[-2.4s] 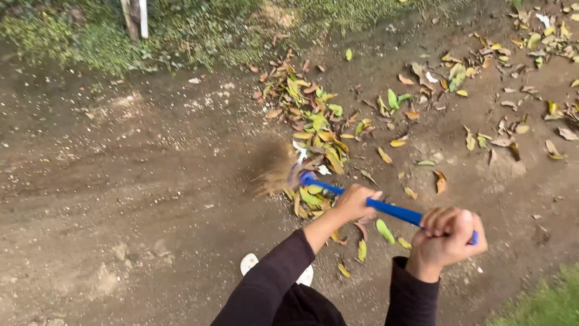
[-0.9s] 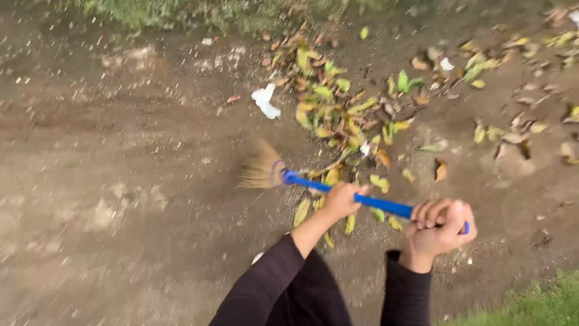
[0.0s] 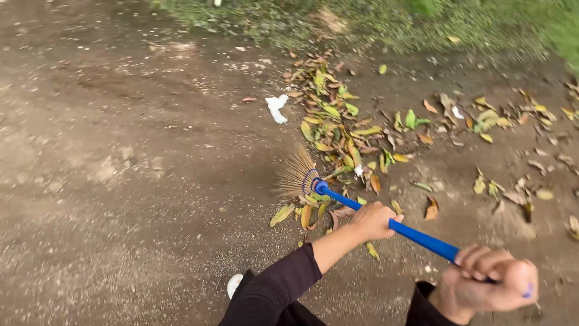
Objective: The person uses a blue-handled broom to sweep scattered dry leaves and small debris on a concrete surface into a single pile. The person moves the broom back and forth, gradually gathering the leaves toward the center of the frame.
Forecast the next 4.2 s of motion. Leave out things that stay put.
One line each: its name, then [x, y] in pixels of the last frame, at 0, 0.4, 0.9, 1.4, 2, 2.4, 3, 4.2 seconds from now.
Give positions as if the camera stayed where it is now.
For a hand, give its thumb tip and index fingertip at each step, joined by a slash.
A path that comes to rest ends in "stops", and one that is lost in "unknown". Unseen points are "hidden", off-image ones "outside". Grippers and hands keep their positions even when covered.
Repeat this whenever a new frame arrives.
blue-handled straw broom: [351, 204] [328, 223] [339, 257] [316, 289] [436, 325] outside outside outside
pile of dry leaves: [333, 131] [330, 146] [310, 175] [331, 193] [406, 232] [354, 158] stops
left hand: [400, 219]/[384, 231] [364, 237]/[362, 241] [386, 286]/[375, 290] [363, 301]/[357, 312] outside outside outside outside
right hand: [523, 276]/[483, 280] [452, 254]/[439, 274] outside outside outside outside outside outside

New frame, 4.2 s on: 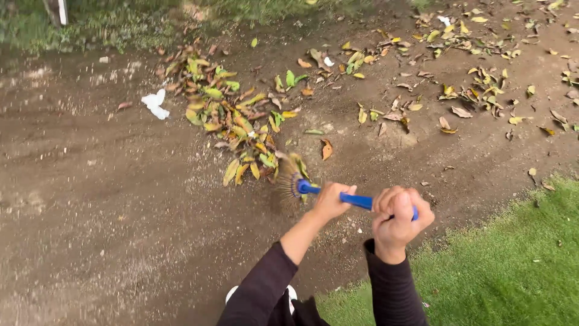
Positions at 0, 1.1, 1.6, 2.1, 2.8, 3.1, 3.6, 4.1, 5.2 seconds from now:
blue-handled straw broom: [348, 198] [268, 106] [280, 99] [249, 68] [233, 26] [203, 52] [248, 1] [237, 27] outside
pile of dry leaves: [231, 116] [215, 90] [227, 91] [225, 80] [203, 50] [209, 51] [208, 25] [215, 35] [168, 12]
large crumpled white tissue: [155, 103] [155, 103] [155, 103] [155, 103] [155, 103] [155, 103] [155, 103] [155, 103] outside
left hand: [354, 194]/[345, 206] [316, 120]/[309, 126] [313, 105]/[311, 103] [283, 82]/[281, 72] [272, 45]/[273, 36] [240, 61]/[239, 58] [285, 18]/[289, 10] [272, 42]/[272, 31] outside
right hand: [401, 192]/[388, 215] [360, 99]/[350, 122] [348, 59]/[338, 82] [330, 35]/[318, 53] outside/[296, 11] [262, 5]/[258, 18] outside outside outside

